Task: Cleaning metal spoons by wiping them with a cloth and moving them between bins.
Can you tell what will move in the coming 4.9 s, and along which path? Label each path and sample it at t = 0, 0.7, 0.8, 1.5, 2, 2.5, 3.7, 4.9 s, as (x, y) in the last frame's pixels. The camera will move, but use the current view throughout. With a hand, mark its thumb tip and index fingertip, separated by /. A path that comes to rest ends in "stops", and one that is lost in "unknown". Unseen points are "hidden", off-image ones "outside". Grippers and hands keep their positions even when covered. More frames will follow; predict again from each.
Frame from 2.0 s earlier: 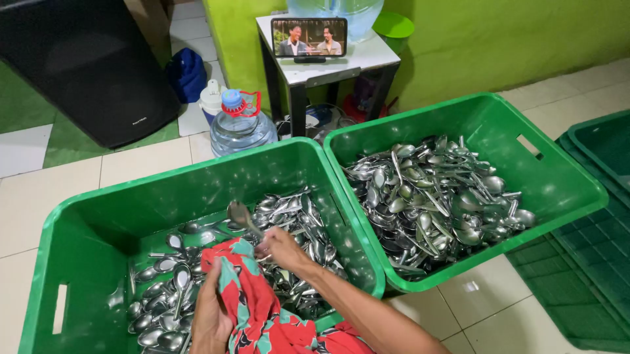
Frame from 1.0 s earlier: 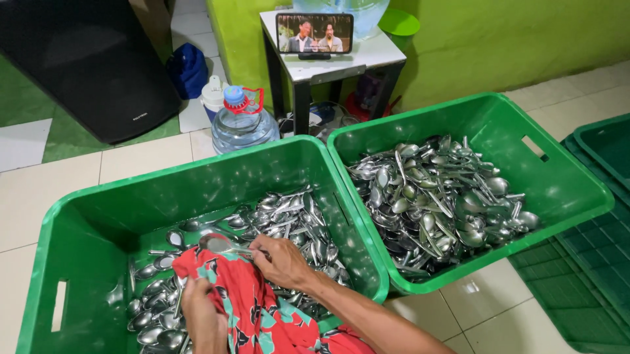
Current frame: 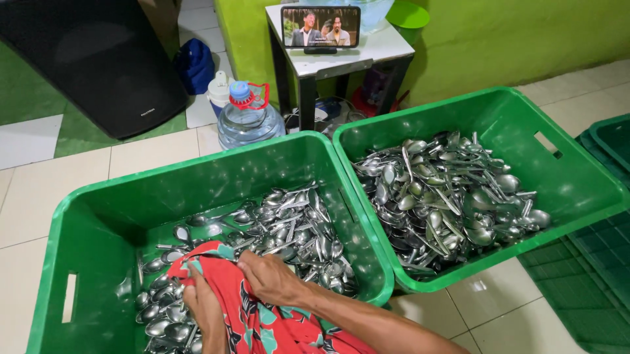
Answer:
red floral cloth: (236, 300) (237, 299) (238, 299) (268, 312) (255, 297) (250, 302) (250, 295) (251, 308)
metal spoon: (220, 257) (211, 257) (210, 259) (264, 231) (253, 238) (232, 261) (232, 251) (221, 258)
left hand: (188, 267)/(207, 291) (200, 263)/(221, 286) (208, 262)/(227, 280) (259, 266)/(255, 290) (222, 258)/(240, 283) (212, 258)/(227, 274) (229, 261)/(226, 255) (190, 267)/(209, 259)
right hand: (242, 264)/(248, 274) (251, 279)/(250, 277) (250, 279)/(253, 280) (271, 217)/(272, 223) (265, 243)/(259, 245) (253, 259)/(268, 274) (254, 257)/(263, 270) (244, 263)/(253, 272)

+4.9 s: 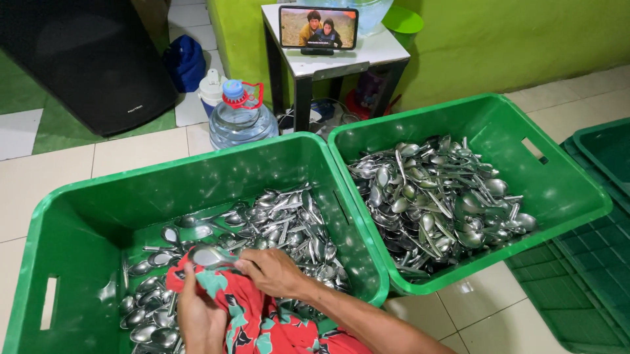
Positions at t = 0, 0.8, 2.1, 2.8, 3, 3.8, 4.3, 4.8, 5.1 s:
red floral cloth: (246, 310) (251, 312) (251, 321) (265, 318) (259, 314) (255, 320) (247, 312) (252, 305) (252, 318)
metal spoon: (217, 259) (220, 254) (217, 250) (252, 287) (255, 268) hidden hidden hidden hidden
metal spoon: hidden hidden hidden hidden hidden hidden (308, 202) (275, 221) (226, 241)
left hand: (185, 268)/(204, 259) (212, 262)/(218, 274) (211, 268)/(225, 274) (250, 268)/(257, 279) (233, 264)/(244, 277) (203, 269)/(219, 265) (200, 265)/(223, 262) (211, 261)/(227, 282) (218, 262)/(233, 289)
right hand: (241, 264)/(250, 273) (249, 244)/(250, 248) (235, 285)/(228, 276) (250, 252)/(248, 247) (261, 231)/(262, 237) (314, 218)/(311, 223) (316, 220)/(316, 223) (276, 221)/(278, 233) (234, 263)/(244, 265)

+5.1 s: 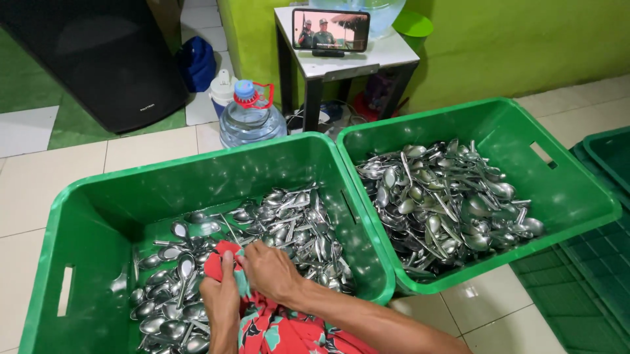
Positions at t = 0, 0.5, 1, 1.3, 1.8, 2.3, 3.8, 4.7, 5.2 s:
red floral cloth: (258, 313) (256, 307) (264, 310) (262, 312) (254, 298) (249, 298) (253, 301) (252, 311) (246, 309)
metal spoon: (234, 236) (230, 229) (261, 239) (266, 238) (240, 234) (230, 260) (223, 243) (213, 264) (213, 257)
left hand: (226, 256)/(240, 283) (220, 258)/(230, 267) (256, 259)/(265, 269) (232, 256)/(246, 276) (197, 266)/(216, 255) (208, 259)/(209, 260) (199, 263)/(213, 256) (183, 272)/(194, 275) (176, 271)/(191, 279)
right hand: (242, 258)/(251, 260) (243, 264)/(241, 240) (268, 219)/(263, 225) (275, 210)/(268, 227) (263, 249)/(254, 249) (257, 272)/(246, 272) (255, 251)/(250, 251) (253, 270)/(236, 261) (258, 266)/(241, 257)

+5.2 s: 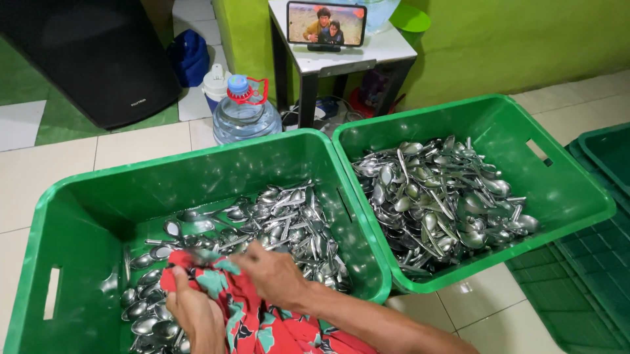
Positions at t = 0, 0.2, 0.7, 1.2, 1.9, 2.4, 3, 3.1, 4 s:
red floral cloth: (241, 310) (245, 315) (246, 308) (242, 305) (250, 309) (249, 308) (264, 316) (264, 316) (254, 309)
metal spoon: (207, 258) (208, 261) (216, 244) (207, 243) (195, 240) (185, 246) (264, 219) (268, 214) (228, 254)
left hand: (169, 273)/(185, 280) (187, 266)/(202, 284) (195, 271)/(195, 263) (184, 262)/(201, 260) (207, 257)/(215, 253) (196, 260)/(206, 265) (259, 260)/(264, 269) (260, 260)/(264, 273) (199, 265)/(212, 258)
right hand: (252, 267)/(234, 258) (248, 280)/(228, 265) (243, 261)/(234, 253) (240, 272)/(251, 281) (242, 262)/(234, 242) (234, 275)/(253, 277) (262, 223)/(256, 231) (266, 214)/(260, 223) (249, 260)/(242, 258)

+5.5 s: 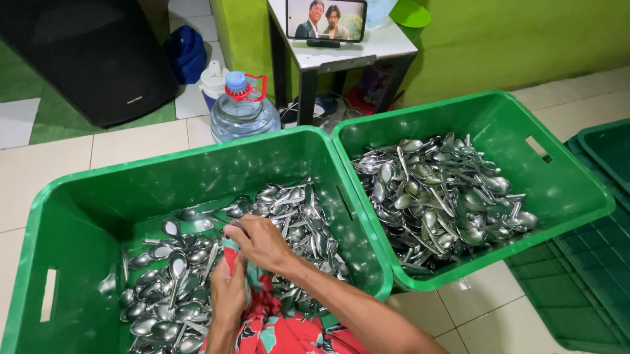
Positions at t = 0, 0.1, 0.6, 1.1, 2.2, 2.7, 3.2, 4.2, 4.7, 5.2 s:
red floral cloth: (261, 313) (263, 312) (262, 312) (257, 301) (245, 300) (250, 306) (245, 300) (246, 300) (251, 301) (247, 307)
metal spoon: (234, 231) (241, 224) (249, 216) (243, 220) (270, 221) hidden hidden hidden hidden hidden
metal spoon: hidden hidden hidden hidden hidden hidden (311, 202) (297, 198) (238, 250) (224, 254)
left hand: (242, 257)/(249, 265) (246, 254)/(255, 266) (251, 257)/(254, 273) (217, 254)/(232, 258) (181, 265)/(194, 262) (180, 267)/(194, 266) (181, 267)/(196, 268) (185, 261)/(202, 259) (194, 260)/(207, 256) (184, 267)/(198, 261)
right hand: (230, 229)/(237, 239) (236, 223)/(244, 237) (237, 218)/(237, 234) (229, 248)/(235, 222) (274, 233)/(270, 234) (305, 188)/(300, 188) (310, 226)/(312, 228) (303, 212)/(301, 213) (258, 241)/(262, 244) (249, 265)/(235, 250)

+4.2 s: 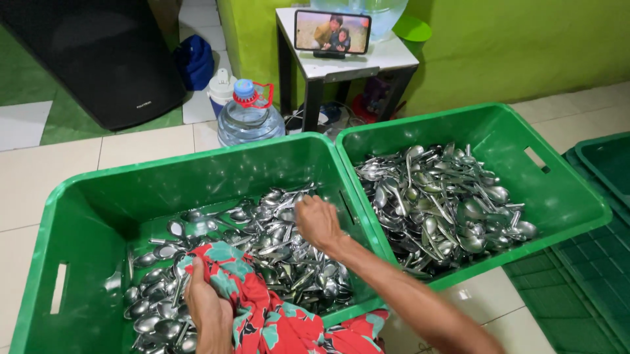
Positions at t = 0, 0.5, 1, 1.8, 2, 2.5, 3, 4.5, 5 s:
red floral cloth: (251, 300) (256, 301) (251, 307) (256, 307) (256, 308) (272, 313) (256, 308) (252, 308) (253, 314)
metal spoon: (300, 202) (243, 252) (230, 255) (222, 247) (224, 243) (268, 236) (229, 247) (208, 250) (209, 251)
left hand: (192, 261)/(208, 260) (201, 261)/(214, 257) (190, 267)/(204, 262) (210, 256)/(218, 256) (224, 253)/(230, 261) (278, 268)/(279, 275) (204, 258)/(225, 263) (208, 259)/(215, 273) (209, 263)/(216, 272)
right hand: (306, 215)/(304, 216) (263, 243)/(267, 246) (254, 265)/(241, 251) (246, 255)/(250, 271) (247, 258)/(254, 274) (264, 210)/(259, 221) (242, 256)/(233, 258) (254, 279)/(255, 280) (244, 274)/(227, 259)

